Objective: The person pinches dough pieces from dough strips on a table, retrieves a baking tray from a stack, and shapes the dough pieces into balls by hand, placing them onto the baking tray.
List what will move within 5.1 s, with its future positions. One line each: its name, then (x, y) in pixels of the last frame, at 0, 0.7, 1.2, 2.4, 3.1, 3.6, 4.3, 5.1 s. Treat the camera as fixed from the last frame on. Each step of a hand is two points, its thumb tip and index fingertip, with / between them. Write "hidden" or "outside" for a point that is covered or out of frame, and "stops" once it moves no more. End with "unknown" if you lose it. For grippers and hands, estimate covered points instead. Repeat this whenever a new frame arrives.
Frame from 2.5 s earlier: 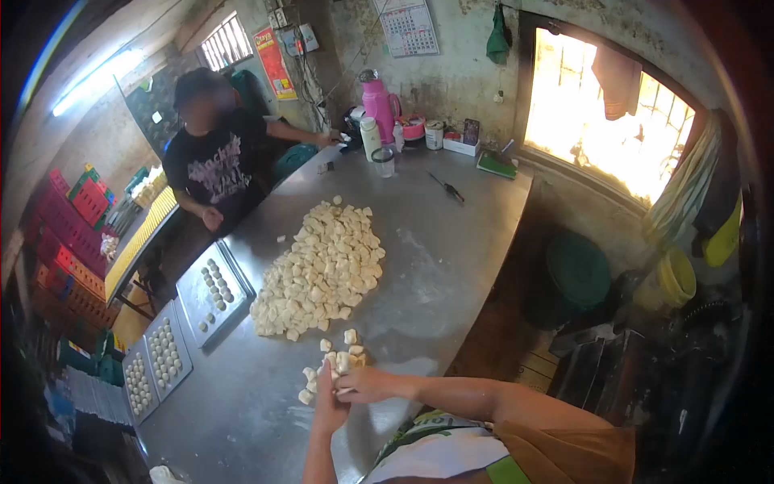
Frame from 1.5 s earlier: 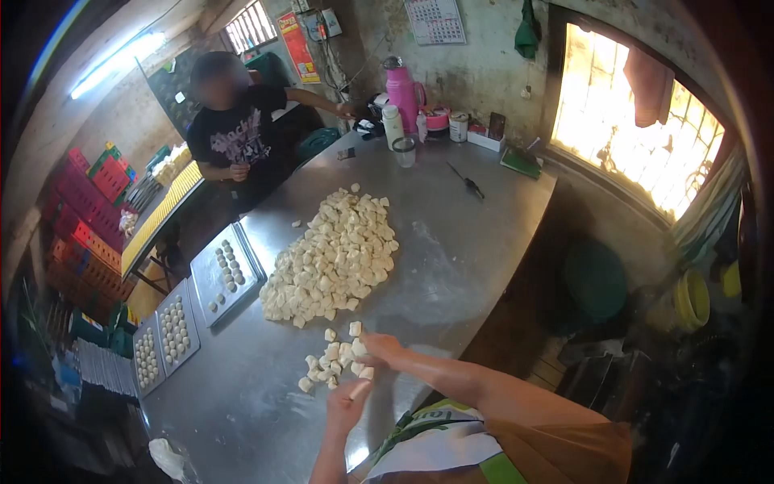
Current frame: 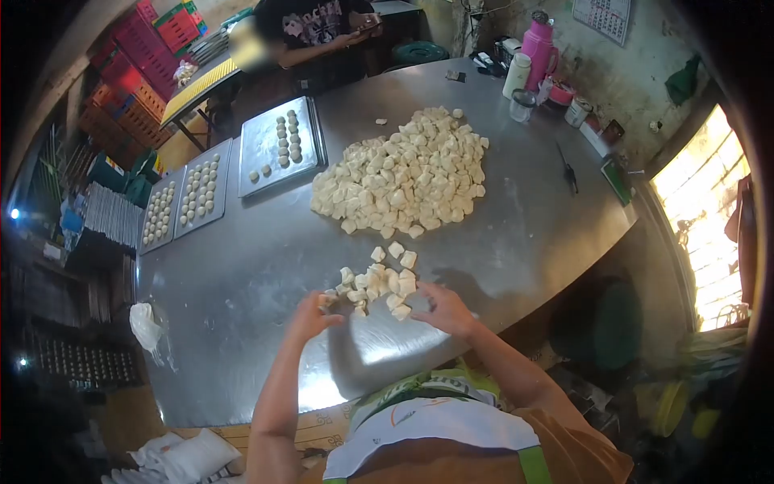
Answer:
small bunch of dough pieces: (376, 284) (375, 232) (375, 232) hidden hidden hidden hidden hidden
tiny dough scrap: hidden (322, 279) (483, 268) hidden hidden hidden hidden hidden
left hand: (347, 318)/(339, 306) (339, 293)/(330, 277) (400, 319)/(401, 305) (362, 474)/(347, 464) outside/(262, 482) outside (148, 450)/(147, 447) (102, 377)/(104, 373)
right hand: (414, 322)/(418, 285) (410, 278)/(405, 266) (472, 265)/(470, 263) (358, 450)/(352, 442) (269, 461)/(266, 459) (191, 458)/(193, 454) (146, 425)/(148, 422) (109, 363)/(112, 359)

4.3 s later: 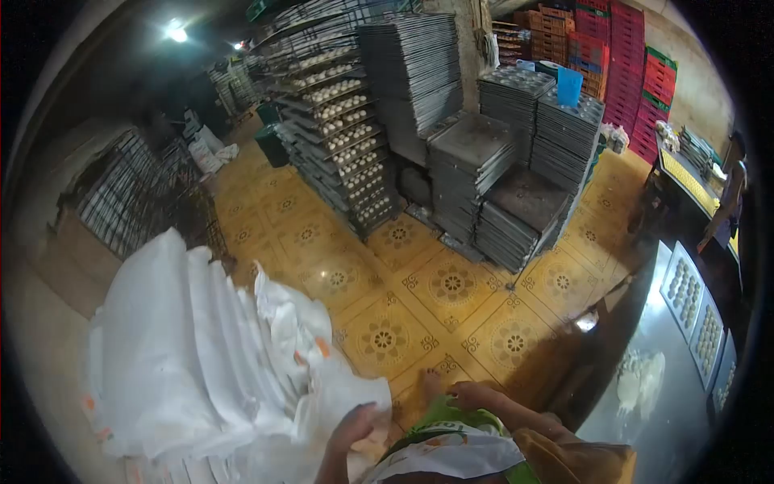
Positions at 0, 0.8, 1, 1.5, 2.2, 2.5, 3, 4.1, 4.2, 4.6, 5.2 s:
stack of metal baking trays: (472, 139) (472, 139) (472, 139) (474, 149) (472, 168) (454, 202) (460, 179) (476, 283) (483, 321) (482, 437) outside
left hand: (382, 418)/(373, 400) (403, 216)/(403, 214) (410, 194)/(411, 190) (427, 204)/(421, 204) (429, 170)/(437, 181) (414, 179)/(420, 192) (416, 173)/(423, 186) (473, 205)/(474, 224) (496, 235)/(496, 255) (550, 364)/(536, 380) (642, 459)/(637, 454)
right hand: (445, 404)/(442, 396) (458, 241)/(463, 240) (467, 206)/(471, 207) (504, 126)/(512, 128) (507, 149)/(517, 157) (513, 156)/(523, 162) (492, 143)/(498, 157) (489, 325)/(483, 337) (479, 380)/(473, 386) outside outside

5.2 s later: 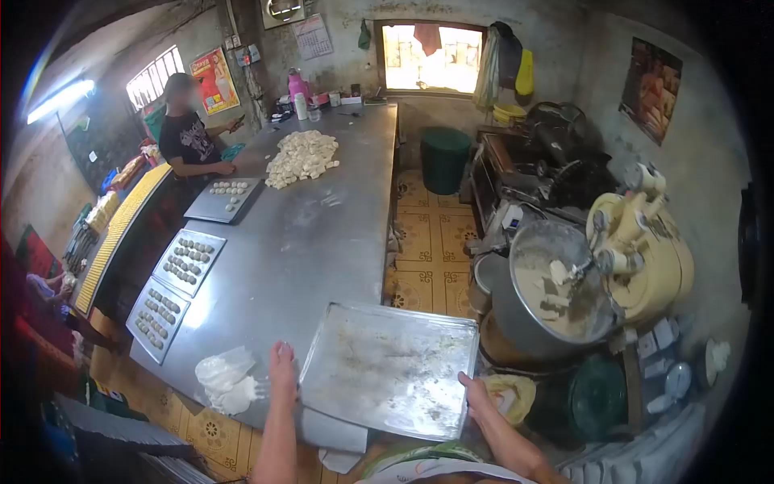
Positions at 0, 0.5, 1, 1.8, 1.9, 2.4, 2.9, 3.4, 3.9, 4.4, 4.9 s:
stack of metal baking trays: (389, 369) (356, 285) (344, 250) (332, 216) stops
dough ball: hidden hidden hidden hidden hidden (355, 172) (339, 178) stops
dough ball: hidden hidden hidden (336, 158) (335, 158) (379, 153) (351, 165) (344, 162) stops
left hand: (279, 345)/(282, 343) (328, 313)/(330, 326) (325, 293)/(323, 300) (330, 192)/(321, 195) (336, 162)/(331, 159) (356, 167)/(355, 170) (342, 172)/(338, 172) (340, 167)/(335, 166) (338, 167)/(335, 168) (344, 169)/(340, 169) (341, 173)/(336, 173)
right hand: (458, 375)/(453, 376) (406, 294)/(407, 309) (394, 205)/(398, 208) (348, 165)/(344, 164) (336, 162)/(334, 160) (380, 156)/(380, 157) (350, 170)/(349, 171) (343, 164)/(342, 165) (342, 165)/(340, 166) (341, 159)/(338, 160) (345, 165)/(340, 167)

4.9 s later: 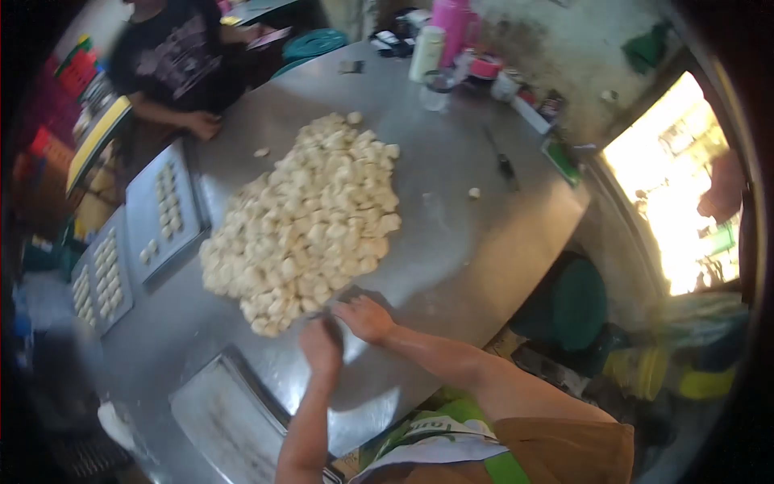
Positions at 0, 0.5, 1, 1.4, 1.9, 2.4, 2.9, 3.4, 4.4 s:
stack of metal baking trays: (232, 423) (232, 423) (232, 423) (255, 427) (245, 430) stops
dough ball: (319, 333) (308, 331) (218, 411) (212, 403) stops
dough ball: (357, 312) (345, 305) (238, 400) (222, 394) stops
dough ball: hidden hidden hidden hidden hidden (330, 399) (324, 392) (321, 385) (271, 409)
dough ball: hidden hidden hidden hidden (293, 301) (441, 376) (410, 350) (399, 320) (300, 372)
left hand: (328, 339)/(323, 329) (321, 323)/(316, 320) (222, 416)/(213, 407) (197, 444)/(196, 447) (211, 379)/(198, 370) (340, 398)/(336, 393) (339, 388)/(339, 379) (338, 380)/(335, 368) (275, 418)/(267, 409)
right hand: (349, 331)/(339, 322) (328, 310)/(332, 302) (242, 407)/(233, 399) (281, 389)/(277, 379) (285, 313)/(287, 302) (429, 367)/(432, 360) (395, 346)/(391, 342) (387, 329)/(381, 324) (305, 381)/(293, 370)

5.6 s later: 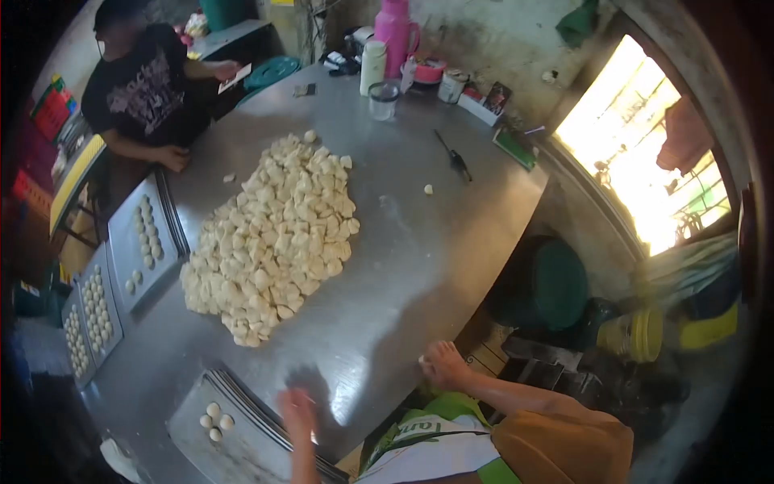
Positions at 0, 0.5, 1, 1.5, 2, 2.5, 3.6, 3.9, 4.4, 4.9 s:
dough ball: (296, 401) (330, 399) (332, 387) (314, 355) (226, 447) stops
dough ball: (424, 361) (376, 357) (381, 339) (350, 318) (239, 434) stops
dough ball: hidden hidden hidden hidden hidden hidden (302, 394) (319, 413) (333, 395) (326, 391)
dough ball: hidden hidden hidden hidden hidden hidden (272, 300) (392, 343) (370, 357) (371, 350)
left hand: (298, 394)/(295, 394) (342, 387)/(337, 377) (344, 382)/(342, 375) (326, 359)/(324, 351) (230, 454)/(219, 448) (232, 370)/(225, 358) (308, 400)/(303, 399) (328, 402)/(323, 398) (346, 388)/(340, 382) (338, 384)/(335, 378)
right hand: (422, 356)/(421, 349) (366, 362)/(356, 358) (363, 344)/(351, 336) (346, 326)/(340, 312) (239, 446)/(233, 442) (241, 330)/(236, 322) (258, 311)/(267, 294) (378, 351)/(381, 345) (360, 363)/(359, 360) (360, 356)/(353, 352)

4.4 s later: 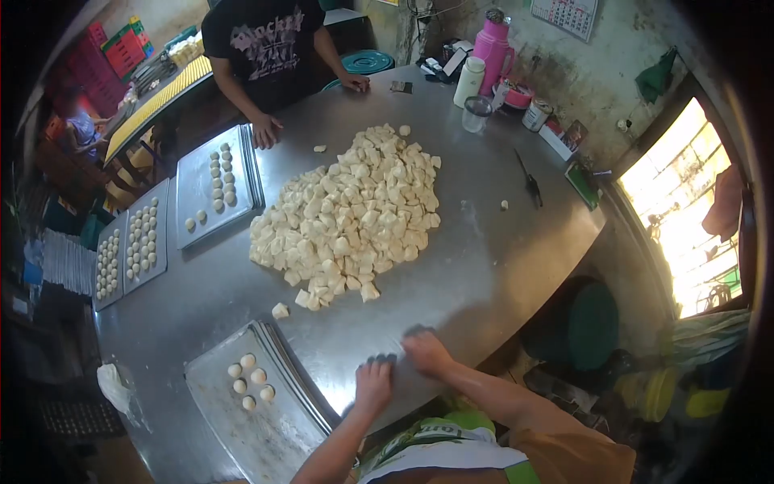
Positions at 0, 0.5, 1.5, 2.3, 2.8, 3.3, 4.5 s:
dough ball: (375, 374) (370, 368) (340, 371) (262, 423) stops
dough ball: (418, 346) (424, 338) (400, 332) hidden hidden (278, 415) (278, 415)
dough ball: hidden hidden hidden hidden (282, 322) (372, 346) (337, 350)
dough ball: hidden hidden hidden (289, 322) (455, 363) (408, 326) (417, 301)
left hand: (390, 370)/(386, 362) (384, 365)/(383, 357) (354, 378)/(351, 369) (279, 378)/(268, 368) (291, 325)/(280, 321) (385, 347)/(381, 335) (348, 340)/(345, 333)
right hand: (409, 349)/(408, 346) (413, 341)/(408, 336) (392, 337)/(388, 326) (291, 324)/(285, 318) (451, 369)/(455, 362) (394, 329)/(393, 323) (404, 307)/(397, 300)

